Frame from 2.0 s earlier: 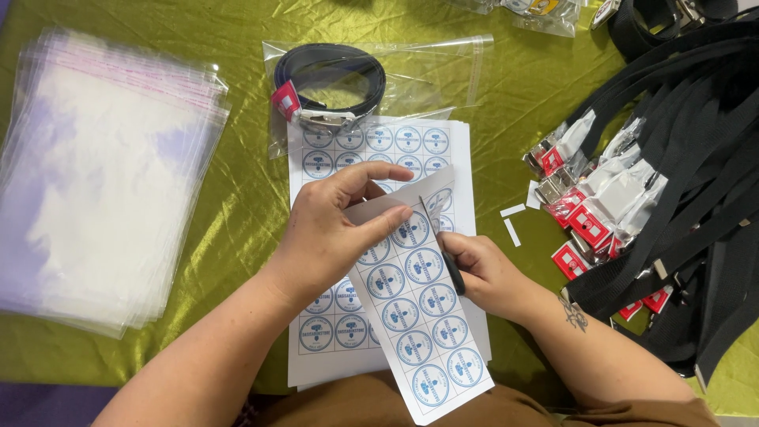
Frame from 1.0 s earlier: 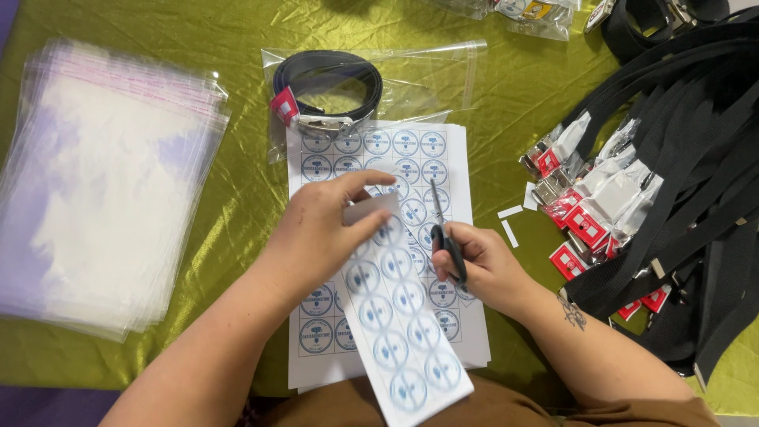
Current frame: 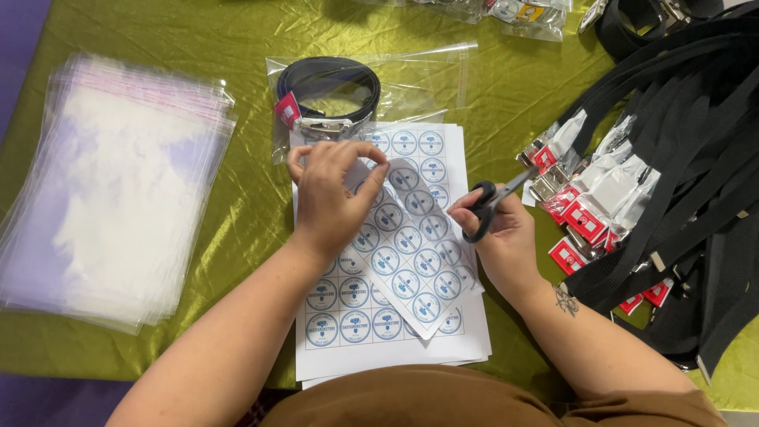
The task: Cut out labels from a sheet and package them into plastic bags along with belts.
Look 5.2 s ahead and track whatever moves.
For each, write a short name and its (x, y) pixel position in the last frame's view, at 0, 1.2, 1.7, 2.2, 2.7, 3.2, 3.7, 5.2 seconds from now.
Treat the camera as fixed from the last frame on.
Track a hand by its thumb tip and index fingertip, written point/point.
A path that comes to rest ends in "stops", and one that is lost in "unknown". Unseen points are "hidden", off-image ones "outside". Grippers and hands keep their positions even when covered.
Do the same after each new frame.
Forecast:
black-handled scissors: (493, 199) (487, 205) (502, 201) (486, 193) (495, 195) (487, 212) (433, 256) (437, 254)
single-row label strip: (432, 221) (390, 186) (345, 178) (417, 262) (414, 267) (363, 229) (313, 220) (332, 230)
left hand: (385, 168)/(384, 166) (417, 208)/(415, 219) (400, 202)/(399, 207) (402, 298)/(412, 307) (410, 275)/(416, 292) (437, 224)/(425, 207) (389, 189)/(381, 184) (412, 215)/(400, 201)
right hand: (454, 207)/(465, 203) (444, 225)/(459, 214) (465, 206)/(476, 200) (454, 212)/(451, 195) (463, 213)/(464, 217) (443, 223)/(450, 226) (420, 295)/(405, 267) (428, 281)/(408, 262)

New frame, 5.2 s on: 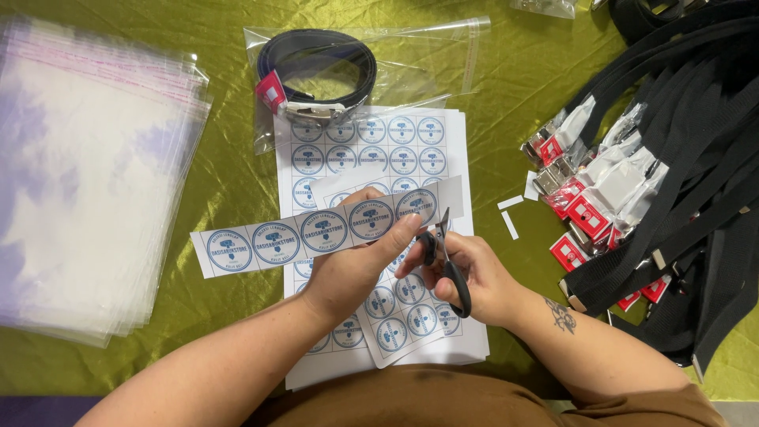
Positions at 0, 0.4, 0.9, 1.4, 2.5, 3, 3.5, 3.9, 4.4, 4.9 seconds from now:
black-handled scissors: (441, 256) (441, 256) (439, 252) (442, 250) (489, 206) (437, 264) (444, 264) (445, 263) (445, 263) (439, 254)
single-row label strip: (326, 229) (325, 230) (323, 232) (329, 232) (348, 207) (339, 215) (362, 226) (365, 227) (365, 227) (357, 226)
left hand: (416, 213)/(400, 195) (411, 215)/(396, 199) (419, 216)/(402, 200) (420, 223)/(406, 213) (398, 197)/(396, 195) (397, 198)/(388, 179) (419, 206)/(404, 189) (425, 209)/(408, 192) stops
right hand: (434, 290)/(408, 262) (429, 288)/(412, 271) (419, 280)/(418, 278) (425, 278)/(421, 274) (447, 225)/(447, 219) (431, 314)/(402, 270) (437, 311)/(405, 263) (438, 309)/(408, 265) (437, 307)/(408, 262) (419, 285)/(414, 272)

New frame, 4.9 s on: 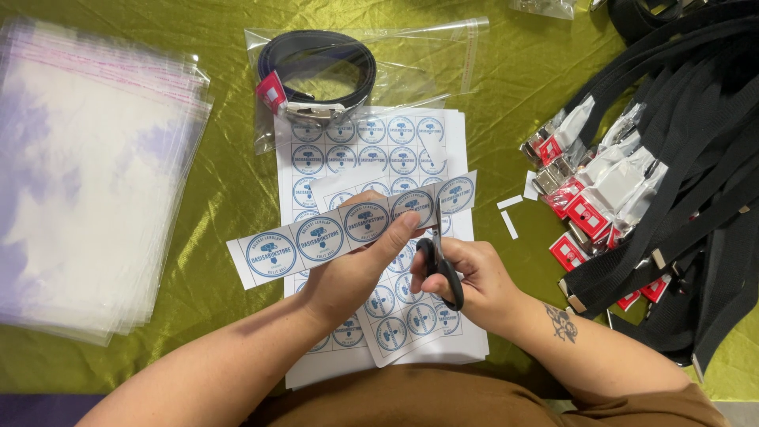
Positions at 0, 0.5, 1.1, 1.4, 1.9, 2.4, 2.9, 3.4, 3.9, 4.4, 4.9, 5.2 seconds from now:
black-handled scissors: (439, 254) (438, 251) (444, 250) (442, 248) (430, 233) (419, 245) stops
single-row label strip: (356, 225) (341, 230) (349, 234) (347, 233) (288, 191) (350, 197) (375, 194) stops
single blue logo label: (457, 193) (454, 193) (466, 208) (463, 210) (400, 175) (479, 193) (491, 59) (423, 69) (364, 99) (353, 107) (349, 111) (345, 112)
coiled black belt in clear bag: (319, 75) (319, 75) (319, 75) (319, 75) (319, 75) (319, 75) (319, 75) (324, 71) (360, 97) (360, 108) (367, 108) (370, 104)
left hand: (425, 211)/(406, 195) (417, 214)/(399, 200) (425, 225)/(416, 217) (418, 221)/(408, 213) (360, 161)/(345, 170) (411, 192)/(423, 220) (349, 141)/(348, 105) (314, 137)/(292, 57) (333, 142)/(321, 95) (353, 147)/(338, 92) stops
right hand: (419, 285)/(414, 272) (417, 276)/(420, 279) (425, 276)/(423, 275) (418, 266)/(419, 276) (446, 252)/(450, 233) (462, 205)/(476, 202) (503, 64)/(504, 78) (436, 82)/(426, 85) (388, 108)/(373, 110) (382, 115)/(362, 120) (377, 120)/(367, 121) (391, 133)/(375, 115)

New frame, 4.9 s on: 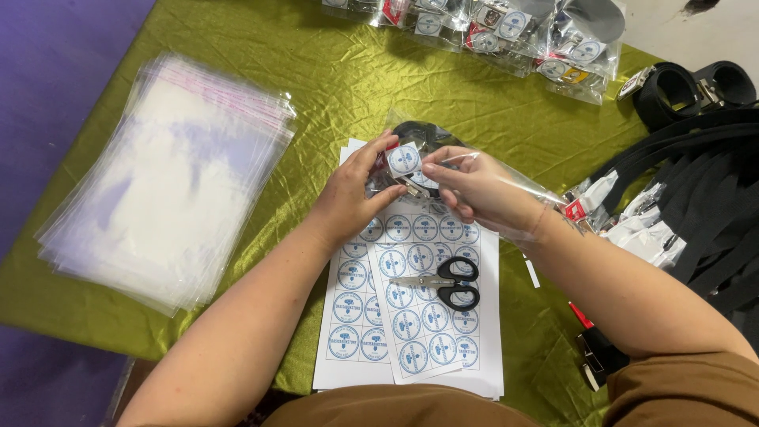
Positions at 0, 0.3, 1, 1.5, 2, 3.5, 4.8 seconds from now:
coiled black belt in clear bag: (421, 159) (424, 156) (422, 156) (419, 156) (426, 144) (416, 181) (416, 166)
left hand: (406, 191)/(398, 139) (401, 189)/(398, 141) (401, 191)/(396, 137) (403, 191)/(398, 141) (413, 179)/(394, 151) (389, 152)/(383, 153) (376, 138)/(373, 134)
right hand: (426, 169)/(416, 169) (436, 181)/(424, 165) (435, 186)/(411, 162) (425, 182)/(395, 158) (564, 160)/(573, 122) (449, 160)/(451, 154) (480, 146)/(488, 138)

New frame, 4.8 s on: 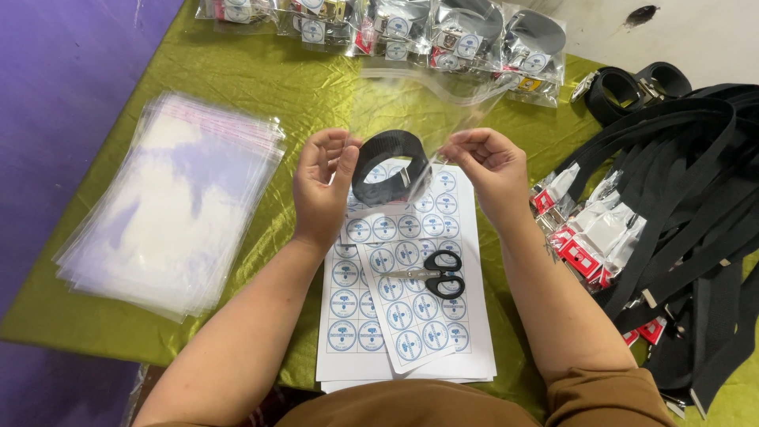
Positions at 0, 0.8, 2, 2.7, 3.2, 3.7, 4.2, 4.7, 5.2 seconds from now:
coiled black belt in clear bag: (389, 170) (383, 176) (381, 178) (379, 189) (364, 149) (381, 164) (381, 161) (392, 143) (306, 52)
left hand: (350, 147)/(348, 144) (331, 138)/(328, 135) (336, 137)/(338, 133) (290, 132)/(348, 140) (307, 137)/(349, 137) (327, 149)/(361, 149) (329, 149)/(360, 147) (367, 157)/(363, 146) (274, 63)/(274, 50)
right hand: (445, 148)/(451, 141) (452, 148)/(466, 135) (454, 155)/(451, 139) (453, 157)/(448, 158) (448, 151)/(434, 155) (426, 167)/(412, 163) (423, 162)/(409, 158) (424, 156)/(425, 146) (422, 155)/(420, 143)

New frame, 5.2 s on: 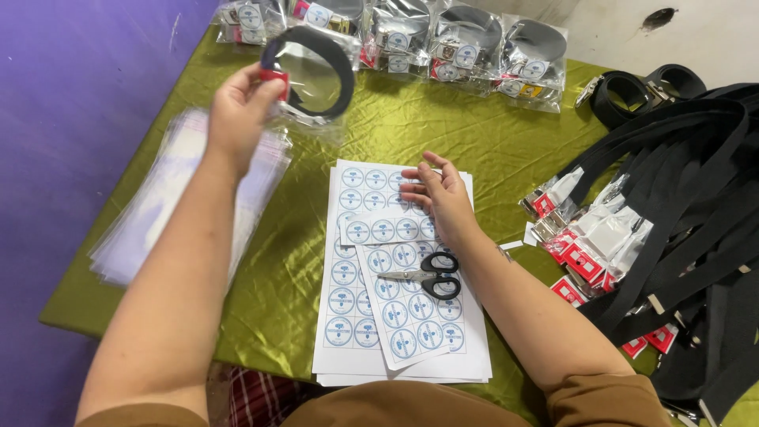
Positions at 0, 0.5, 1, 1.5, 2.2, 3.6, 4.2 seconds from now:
coiled black belt in clear bag: (308, 76) (250, 56) (248, 73) stops
long black belt with metal buckle: hidden hidden hidden hidden hidden (568, 121) (508, 125)
left hand: (283, 85)/(284, 74) (221, 61)/(218, 65) (220, 67)/(217, 72) (270, 61)/(234, 39) (366, 97)/(343, 75) (433, 204)/(423, 161) (400, 193)/(418, 163)
right hand: (422, 166)/(423, 154) (425, 168)/(429, 155) (424, 167)/(427, 152) (421, 167)/(423, 152) (418, 169)/(421, 158) (557, 125)/(572, 101) (467, 158)/(465, 146)

